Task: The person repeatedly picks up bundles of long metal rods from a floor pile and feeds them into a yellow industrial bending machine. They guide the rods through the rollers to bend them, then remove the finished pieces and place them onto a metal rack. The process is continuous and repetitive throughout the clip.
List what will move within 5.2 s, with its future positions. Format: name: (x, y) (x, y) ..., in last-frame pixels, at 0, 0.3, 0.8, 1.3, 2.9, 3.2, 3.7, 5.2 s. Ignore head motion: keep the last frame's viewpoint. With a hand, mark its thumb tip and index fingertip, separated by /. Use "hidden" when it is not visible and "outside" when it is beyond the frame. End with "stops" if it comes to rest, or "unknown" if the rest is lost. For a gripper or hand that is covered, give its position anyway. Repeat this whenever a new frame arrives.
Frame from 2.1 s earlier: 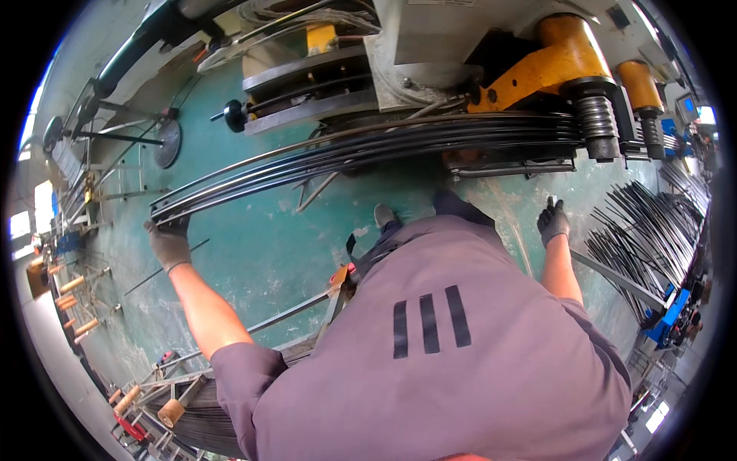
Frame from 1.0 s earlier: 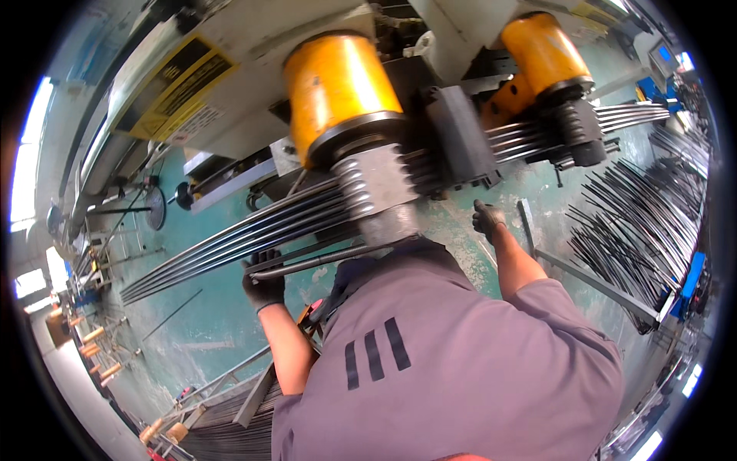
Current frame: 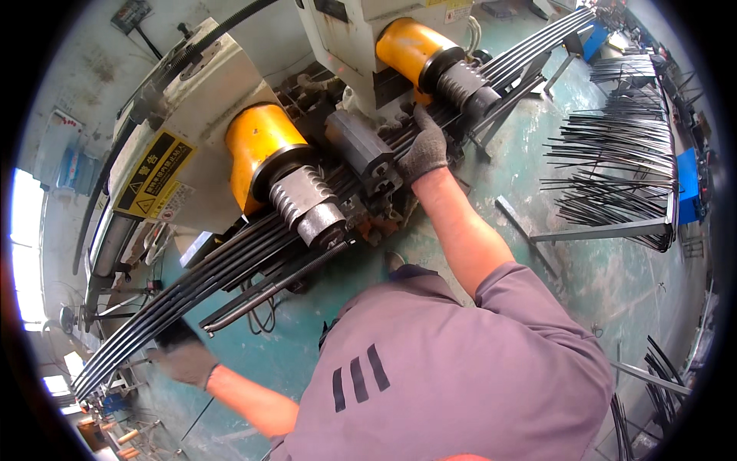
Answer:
bundle of long dark metal rods: (371, 168) (374, 167) (375, 162) (373, 160) (374, 146) (373, 132) (372, 140) (659, 250)
left hand: (160, 328)/(153, 331) (67, 321)/(71, 292) (72, 124)/(77, 105) (134, 88)/(122, 55) (103, 122)/(102, 129) (92, 143)/(117, 129) (79, 171)/(89, 166) (479, 286)/(477, 265)
right hand: (419, 107)/(407, 109) (414, 107)/(403, 107) (411, 108)/(402, 108) (411, 109)/(402, 108) (402, 126)/(395, 126) (405, 131)/(395, 129) (405, 131)/(397, 128) (655, 229)/(650, 229)

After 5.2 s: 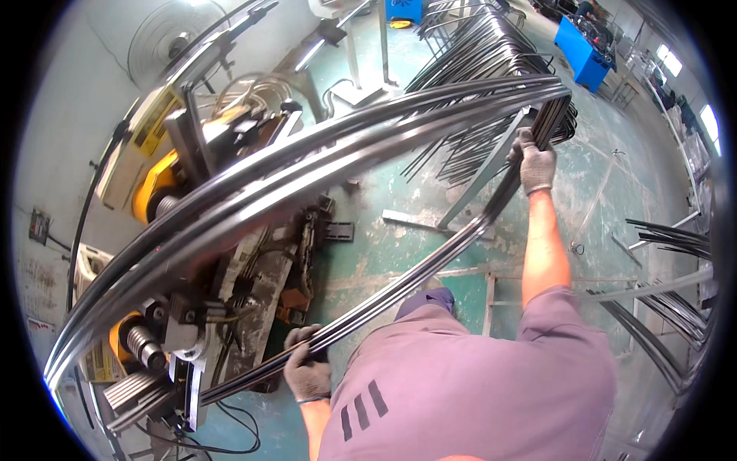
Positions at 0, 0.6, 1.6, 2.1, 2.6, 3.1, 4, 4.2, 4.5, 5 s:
bundle of long dark metal rods: (524, 159) (541, 102) (499, 28) hidden hidden hidden hidden hidden hidden hidden
left hand: (306, 349)/(298, 330) (416, 200)/(412, 192) (513, 126)/(518, 111) (519, 122)/(512, 110) (392, 343)/(384, 345) (401, 429)/(400, 426) outside outside outside outside
right hand: (524, 130)/(520, 135) (543, 103)/(540, 100) (497, 29)/(500, 20) (507, 43)/(505, 38) (447, 238)/(449, 235) (345, 436)/(325, 434) outside outside outside outside

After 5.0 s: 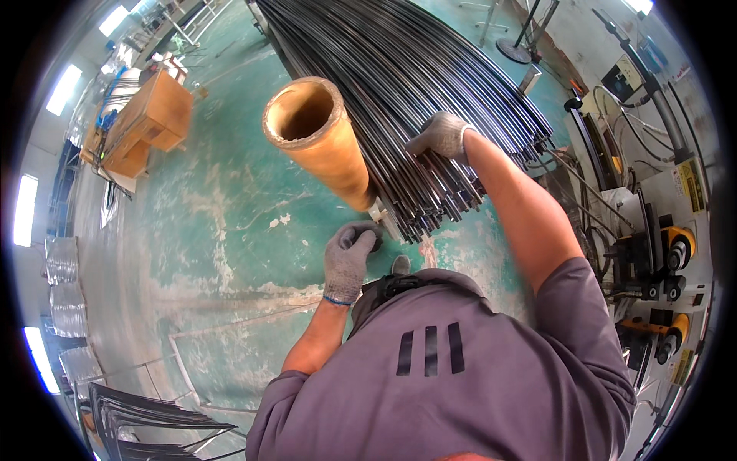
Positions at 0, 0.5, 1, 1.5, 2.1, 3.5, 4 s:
bundle of long dark metal rods: (374, 86) (386, 78) (410, 86) (436, 119) (546, 210) (643, 289) (640, 292)
left hand: (371, 236)/(373, 228) (415, 211)/(420, 206) (435, 160)/(442, 162) (434, 108)/(446, 120) (593, 178)/(593, 180) (619, 129)/(622, 138) (623, 150)/(624, 158)
right hand: (411, 150)/(421, 151) (430, 137)/(439, 145) (470, 160)/(481, 178) (565, 348)/(571, 341) (563, 394)/(561, 390) (650, 326)/(645, 331) (648, 318)/(642, 316)

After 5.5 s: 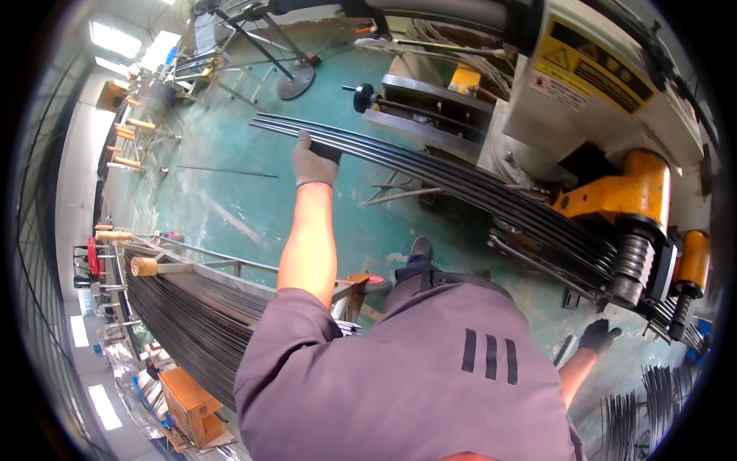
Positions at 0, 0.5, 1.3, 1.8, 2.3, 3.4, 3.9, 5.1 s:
bundle of long dark metal rods: (610, 274) (624, 265) (641, 281) (641, 281) (641, 281) (642, 287) (641, 280) (641, 278)
left hand: (300, 133)/(315, 126) (260, 116)/(273, 112) (316, 188)/(332, 188) (404, 199)/(412, 194) (385, 160)/(412, 162) unknown
right hand: (614, 328)/(607, 319) (555, 354)/(546, 351) (548, 303)/(547, 307) (557, 305)/(552, 309) (627, 314)/(621, 299) (658, 264)/(655, 256) stops

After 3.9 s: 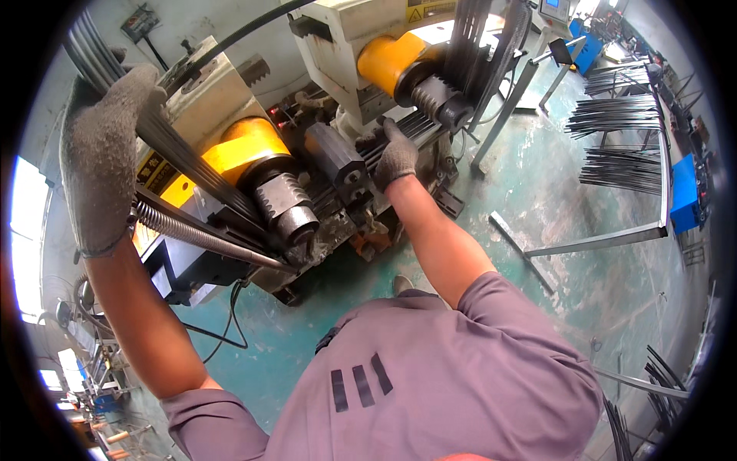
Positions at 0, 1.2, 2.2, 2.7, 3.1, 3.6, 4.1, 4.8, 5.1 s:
bundle of long dark metal rods: (351, 171) (350, 170) (347, 180) (348, 179) (356, 173) (500, 225) (649, 271) hidden hidden
left hand: (135, 82)/(134, 76) (132, 84)/(128, 75) (104, 140)/(106, 120) (74, 176)/(83, 147) (79, 172)/(90, 149) (125, 340)/(123, 298) (492, 296)/(494, 286) (535, 277)/(527, 269) (484, 342)/(471, 336)
right hand: (388, 119)/(379, 120) (387, 120)/(377, 123) (382, 136)/(375, 139) (374, 145)/(368, 147) (366, 146)/(364, 144) (492, 201)/(485, 201) (662, 243)/(656, 251) (631, 194)/(635, 193) (562, 257)/(565, 251)

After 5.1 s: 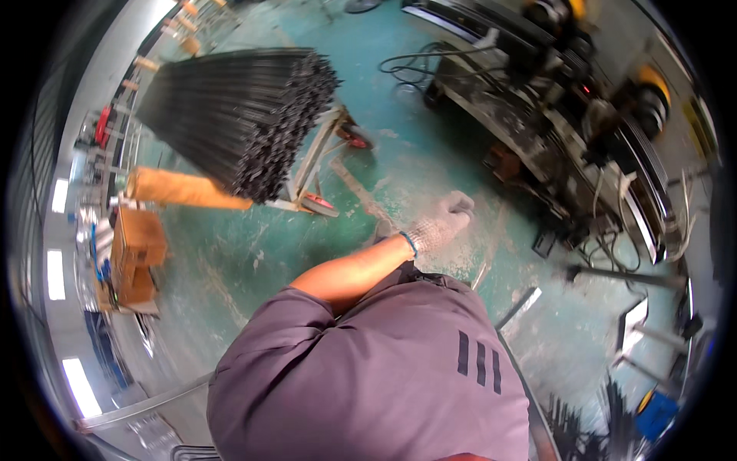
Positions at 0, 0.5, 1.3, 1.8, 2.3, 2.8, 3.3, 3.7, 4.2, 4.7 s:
bundle of long dark metal rods: hidden hidden hidden (211, 121) (223, 114) (270, 126) (390, 93) (455, 73) (511, 47) (554, 65)
left hand: (465, 218)/(469, 207) (233, 169)/(231, 162) (229, 200)/(225, 194) (234, 214)/(231, 208) (253, 146)/(262, 140) (295, 120)/(302, 120) (372, 42)/(374, 42) (464, 30)/(468, 31) outside outside
right hand: (509, 364)/(512, 369) (298, 144)/(309, 121) (252, 138)/(261, 133) (253, 139)/(272, 126) (340, 150)/(355, 144) (525, 235)/(534, 234) (590, 265)/(596, 269) (560, 196)/(555, 187) (617, 171)/(611, 165) (611, 114)/(607, 114)

